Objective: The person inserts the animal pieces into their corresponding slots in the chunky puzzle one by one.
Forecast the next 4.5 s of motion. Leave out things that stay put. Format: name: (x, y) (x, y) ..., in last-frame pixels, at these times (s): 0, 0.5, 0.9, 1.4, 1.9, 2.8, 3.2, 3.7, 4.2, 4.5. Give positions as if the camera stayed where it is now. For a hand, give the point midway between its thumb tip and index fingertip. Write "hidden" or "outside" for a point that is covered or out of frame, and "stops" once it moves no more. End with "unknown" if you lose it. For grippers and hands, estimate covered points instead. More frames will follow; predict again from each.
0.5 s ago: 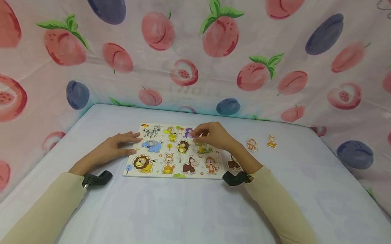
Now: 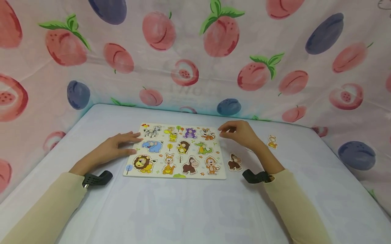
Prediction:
right hand: (220, 132) (243, 130) (256, 134) (269, 137) (273, 139) stops

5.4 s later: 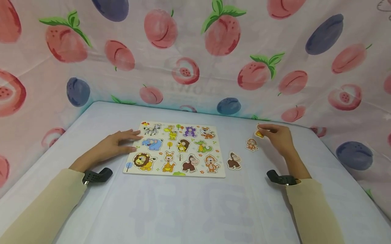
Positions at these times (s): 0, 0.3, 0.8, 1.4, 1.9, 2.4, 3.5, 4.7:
yellow kangaroo puzzle piece: (260, 131) (254, 129) (248, 129) (241, 129) (232, 129) (223, 132) (194, 141) (175, 151)
right hand: (260, 127) (254, 126) (248, 126) (240, 127) (231, 127) (221, 131) (193, 139) (173, 148)

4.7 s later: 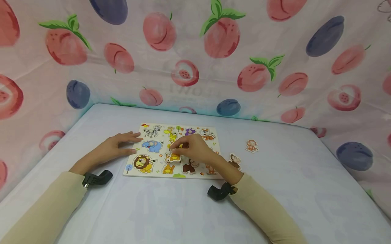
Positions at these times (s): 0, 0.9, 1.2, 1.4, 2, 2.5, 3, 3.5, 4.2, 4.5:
yellow kangaroo puzzle piece: (175, 153) (169, 162) stops
right hand: (173, 151) (167, 160) (167, 162) (166, 162) (167, 163) (168, 162) (172, 156) (180, 150) (205, 146) (215, 146)

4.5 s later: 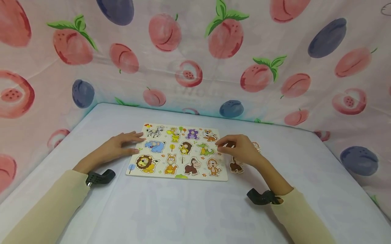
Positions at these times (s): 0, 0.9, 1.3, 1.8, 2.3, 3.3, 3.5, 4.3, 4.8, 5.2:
dark brown gorilla puzzle piece: (236, 166) (236, 166) (236, 165) (237, 164) (236, 165) (231, 159) (227, 156) (216, 153) (206, 153) (197, 156)
right hand: (218, 147) (237, 156) (237, 161) (237, 163) (237, 163) (232, 157) (228, 155) (218, 152) (208, 152) (199, 154)

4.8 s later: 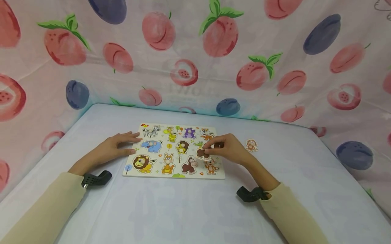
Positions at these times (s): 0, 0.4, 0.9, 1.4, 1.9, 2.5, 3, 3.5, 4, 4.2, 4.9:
dark brown gorilla puzzle piece: (203, 152) (195, 155) (190, 158) (189, 163) stops
right hand: (205, 151) (197, 152) (192, 156) (191, 160) (191, 163) (191, 164) (191, 164) (191, 163) (195, 155) (200, 150) (215, 142)

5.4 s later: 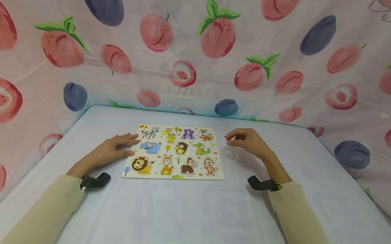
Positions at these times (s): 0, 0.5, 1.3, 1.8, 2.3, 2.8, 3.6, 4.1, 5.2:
light brown monkey puzzle piece: (250, 145) (250, 145) (250, 145) (249, 145) (250, 145) (250, 145) (249, 144) (244, 141) (232, 144)
right hand: (227, 140) (243, 141) (252, 143) (251, 144) (250, 144) (250, 144) (249, 142) (245, 140) (232, 143)

